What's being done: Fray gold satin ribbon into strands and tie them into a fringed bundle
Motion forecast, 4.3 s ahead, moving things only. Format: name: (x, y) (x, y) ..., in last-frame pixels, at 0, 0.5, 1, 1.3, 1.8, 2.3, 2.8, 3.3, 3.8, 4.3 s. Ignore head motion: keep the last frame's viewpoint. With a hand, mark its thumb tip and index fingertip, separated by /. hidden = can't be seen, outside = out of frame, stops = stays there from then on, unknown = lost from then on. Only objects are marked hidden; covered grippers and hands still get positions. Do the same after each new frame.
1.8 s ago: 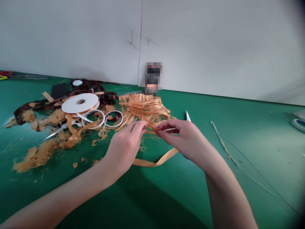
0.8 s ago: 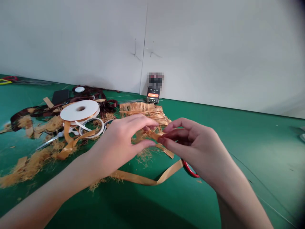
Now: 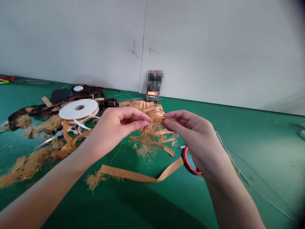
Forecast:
frayed gold ribbon piece: (155, 122) (152, 116) (161, 114) (157, 117) (156, 120) (162, 125) (160, 129) (159, 133) (167, 128) (167, 127)
left hand: (149, 122)/(150, 122) (130, 108)/(134, 114) unknown
right hand: (164, 119)/(165, 117) (171, 114)/(174, 113) (179, 112)/(182, 111) (176, 113)/(179, 113) (174, 116)/(177, 116) (177, 122)/(177, 120) (175, 127)/(176, 127) (172, 127)/(178, 129) (185, 121)/(188, 122) (183, 125)/(186, 125)

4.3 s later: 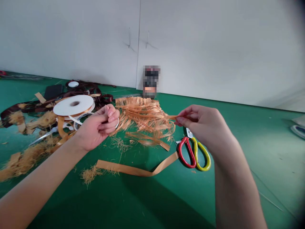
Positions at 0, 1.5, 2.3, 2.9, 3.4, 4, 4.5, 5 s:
frayed gold ribbon piece: (161, 122) (160, 122) (159, 123) (150, 134) (162, 141) (160, 142) (148, 139) (140, 136)
left hand: (118, 110)/(110, 118) (116, 123)/(111, 132) (128, 138)/(129, 140) (104, 111)/(91, 118) (113, 142)/(108, 151) (108, 129)/(115, 129) (90, 120)/(84, 132) (59, 108)/(62, 116)
right hand: (177, 119)/(179, 120) (180, 116)/(176, 117) (177, 117)/(171, 118) (170, 128)/(168, 130) (181, 130)/(180, 132) (177, 132)/(176, 135) (164, 130)/(163, 133) (150, 129)/(150, 131)

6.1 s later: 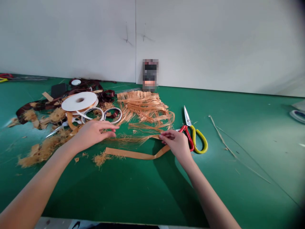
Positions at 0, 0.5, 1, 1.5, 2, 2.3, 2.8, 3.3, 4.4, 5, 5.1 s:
red and yellow scissors: (191, 128) (191, 128) (191, 128) (191, 128) (191, 128) (189, 127) (191, 129) (215, 127) (159, 138) stops
left hand: (114, 134)/(116, 133) (91, 116)/(86, 121) (105, 129)/(102, 126) (85, 105)/(73, 114) (105, 131)/(106, 130) (108, 120)/(110, 126) (123, 115)/(124, 123) (121, 114)/(124, 122) (121, 110)/(123, 116) (118, 113)/(121, 118) (119, 113)/(122, 119)
right hand: (159, 135)/(161, 136) (162, 136)/(164, 137) (162, 137)/(164, 137) (161, 136)/(164, 138) (162, 135)/(162, 138) (179, 136)/(184, 133) (191, 143)/(197, 148) (201, 138)/(203, 142) (160, 167)/(177, 147) (164, 157)/(179, 144) (164, 155)/(177, 143)

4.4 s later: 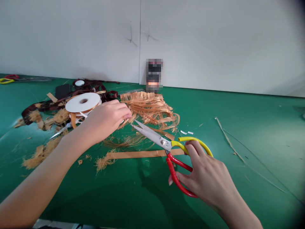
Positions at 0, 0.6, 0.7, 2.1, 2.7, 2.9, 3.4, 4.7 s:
frayed gold ribbon piece: (141, 139) (141, 139) (141, 139) (141, 139) (141, 139) (141, 139) (141, 139) (154, 136)
red and yellow scissors: (169, 146) (170, 144) (168, 144) (195, 128) (186, 135) (173, 138) (172, 141) (178, 125)
left hand: (126, 113)/(127, 119) (122, 116)/(125, 121) (123, 116)/(126, 122) (86, 80)/(71, 71) (105, 101)/(105, 99) (114, 122)/(116, 121) (94, 120)/(94, 122) (136, 131)/(144, 129)
right hand: (167, 174)/(184, 152) (171, 163)/(186, 149) (170, 161)/(184, 148) (194, 140)/(201, 149) (185, 146)/(188, 146) (172, 147)/(175, 147) (173, 150)/(177, 152) (165, 143)/(174, 140)

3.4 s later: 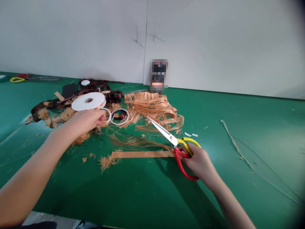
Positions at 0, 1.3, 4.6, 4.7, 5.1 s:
frayed gold ribbon piece: (144, 143) (158, 137) (138, 128) (137, 128) (137, 132)
red and yellow scissors: (176, 142) (184, 127) (174, 163) (183, 159) (212, 144)
left hand: (99, 120)/(99, 121) (140, 131)/(148, 130) (150, 122)/(141, 108) (148, 122)/(140, 108) (148, 127)/(139, 114)
right hand: (177, 152)/(181, 154) (170, 145)/(178, 142) (169, 176)/(170, 189) (178, 168)/(176, 177) (205, 150)/(217, 161)

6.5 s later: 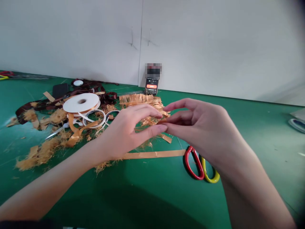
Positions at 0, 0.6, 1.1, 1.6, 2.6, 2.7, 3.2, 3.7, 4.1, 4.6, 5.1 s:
frayed gold ribbon piece: (157, 124) (151, 125) (159, 116) (149, 112) (134, 110) (128, 107) (144, 131) (143, 133) (143, 133) (143, 133) hidden
left hand: (165, 125)/(165, 122) (153, 121)/(157, 129) (133, 123)/(138, 122) (147, 113)/(146, 126) (135, 107)/(147, 110) (128, 96)/(148, 107) (127, 128)/(127, 128) (125, 119)/(123, 120) (129, 121)/(127, 123) (133, 125)/(132, 127) (148, 130)/(148, 124)
right hand: (163, 124)/(165, 113) (163, 118)/(165, 105) (176, 102)/(183, 93) (168, 98)/(174, 89) (148, 81)/(152, 77) (148, 72)/(152, 67) (165, 131)/(170, 129) (166, 129)/(166, 127) (156, 129)/(153, 134) (157, 128)/(153, 132) (155, 128)/(153, 131)

